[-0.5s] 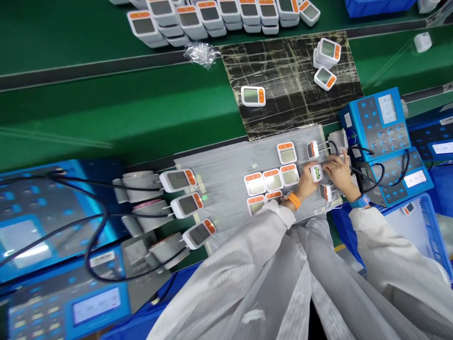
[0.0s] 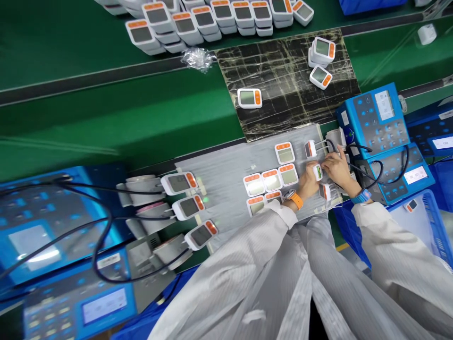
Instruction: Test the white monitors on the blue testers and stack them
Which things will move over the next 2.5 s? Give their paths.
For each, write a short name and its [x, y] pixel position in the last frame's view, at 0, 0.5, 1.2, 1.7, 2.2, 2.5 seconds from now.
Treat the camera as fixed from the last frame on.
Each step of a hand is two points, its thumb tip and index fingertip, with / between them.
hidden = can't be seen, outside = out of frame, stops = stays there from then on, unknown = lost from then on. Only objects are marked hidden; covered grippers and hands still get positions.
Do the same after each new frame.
white monitor with orange buttons: [317, 172] [316, 172] [327, 170] stops
left hand: [317, 177]/[319, 166] [317, 177]/[318, 165] [319, 177]/[328, 162] [325, 197]/[324, 180] stops
right hand: [323, 165]/[320, 170] [323, 171]/[322, 174] [336, 177]/[330, 175] [340, 189]/[335, 184] [341, 189]/[336, 184] [346, 185]/[339, 181]

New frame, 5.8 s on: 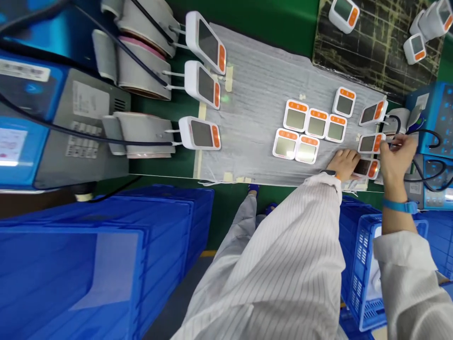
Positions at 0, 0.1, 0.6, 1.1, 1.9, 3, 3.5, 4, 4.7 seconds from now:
white monitor with orange buttons: [367, 168] [365, 169] [367, 170] [367, 170] [367, 169] [346, 22] stops
white monitor with orange buttons: [415, 48] [415, 48] [415, 48] [415, 48] [415, 48] [413, 44] [406, 35] [423, 16] [418, 34]
left hand: [360, 177]/[357, 158] [359, 178]/[357, 158] [360, 177]/[357, 159] [361, 176]/[359, 160] [356, 177]/[357, 161] [354, 178]/[350, 168] [350, 179]/[347, 168] [355, 176]/[351, 167] [328, 161]/[332, 154]
right hand: [378, 146]/[381, 141] [378, 145]/[384, 143] [377, 146]/[384, 145] [370, 174]/[370, 169] [370, 176]/[367, 172] [377, 34]/[389, 37] [404, 45]/[407, 39] [398, 40]/[404, 25] [363, 156]/[357, 150]

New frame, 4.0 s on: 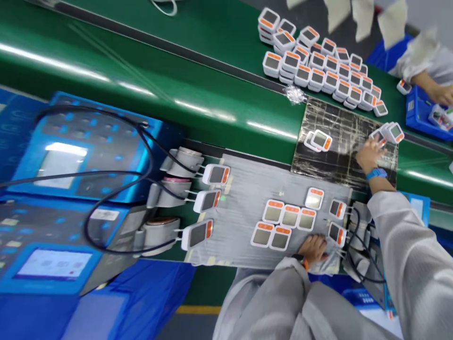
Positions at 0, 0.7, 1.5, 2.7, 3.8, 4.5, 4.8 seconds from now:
white monitor with orange buttons: [378, 138] [376, 149] [376, 149] [376, 149] [376, 149] [376, 149] hidden
white monitor with orange buttons: [306, 220] [306, 220] [311, 222] [329, 262] hidden [340, 268] [337, 265]
left hand: [330, 259]/[329, 247] [300, 251]/[305, 244] [317, 226]/[306, 212] [328, 266]/[334, 253] [331, 265]/[340, 258] [336, 270]/[341, 253] [337, 269]/[346, 257]
right hand: [362, 150]/[367, 139] [331, 249]/[328, 239] [330, 262]/[327, 250] [340, 258]/[334, 254] [308, 287]/[316, 281] [352, 275]/[346, 263] [345, 260]/[341, 251]

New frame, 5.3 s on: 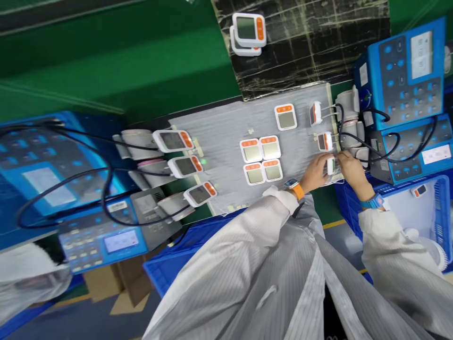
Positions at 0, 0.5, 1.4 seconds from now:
right hand: [341, 159]/[336, 159] [337, 162]/[332, 162] [340, 171]/[332, 169]

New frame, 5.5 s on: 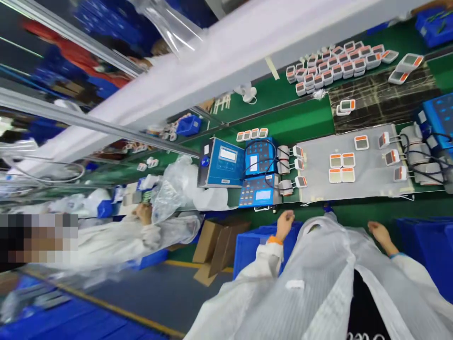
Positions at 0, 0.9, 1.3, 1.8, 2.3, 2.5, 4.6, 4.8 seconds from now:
white monitor with orange buttons: [298, 151] [298, 151] [298, 151] [295, 154] [295, 153] [298, 152] hidden [337, 96]
white monitor with orange buttons: [240, 137] [240, 137] [240, 137] [240, 137] [240, 137] [240, 137] hidden [292, 130]
white monitor with orange buttons: [247, 135] [247, 135] [247, 135] [247, 135] [247, 135] [247, 135] hidden [301, 128]
white monitor with orange buttons: [255, 134] [255, 134] [255, 134] [255, 134] [255, 134] [255, 134] [313, 133] [331, 143]
white monitor with orange buttons: [263, 133] [263, 133] [263, 133] [263, 133] [263, 133] [263, 133] [324, 129] [341, 139]
right hand: [367, 225]/[364, 226] [338, 178]/[334, 179] [307, 165]/[302, 158] [297, 164]/[293, 152] [299, 157]/[295, 152] [299, 161]/[294, 152] [313, 139]/[313, 130] [333, 151]/[331, 142]

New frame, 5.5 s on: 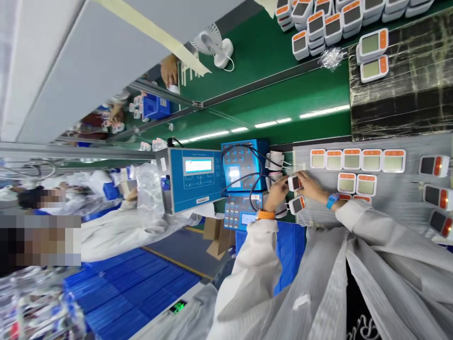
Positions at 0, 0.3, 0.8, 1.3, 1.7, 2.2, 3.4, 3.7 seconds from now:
white monitor with orange buttons: [294, 182] [294, 183] [292, 183] [333, 114] [375, 58] stops
white monitor with orange buttons: [318, 159] [318, 159] [318, 159] [318, 159] [318, 159] [316, 157] [293, 161] [293, 161]
left hand: [286, 187]/[289, 180] [288, 186]/[291, 185] [286, 185]/[290, 184] [293, 183]/[291, 174] [282, 171]/[286, 166] [288, 162]/[291, 164] [284, 160]/[288, 160] [289, 165]/[289, 167]
right hand: [298, 191]/[292, 176] [293, 191]/[291, 177] [293, 183]/[290, 176] [326, 130]/[333, 110] [360, 86]/[369, 60] [311, 166]/[312, 152] [293, 155]/[290, 161] [293, 154]/[291, 161]

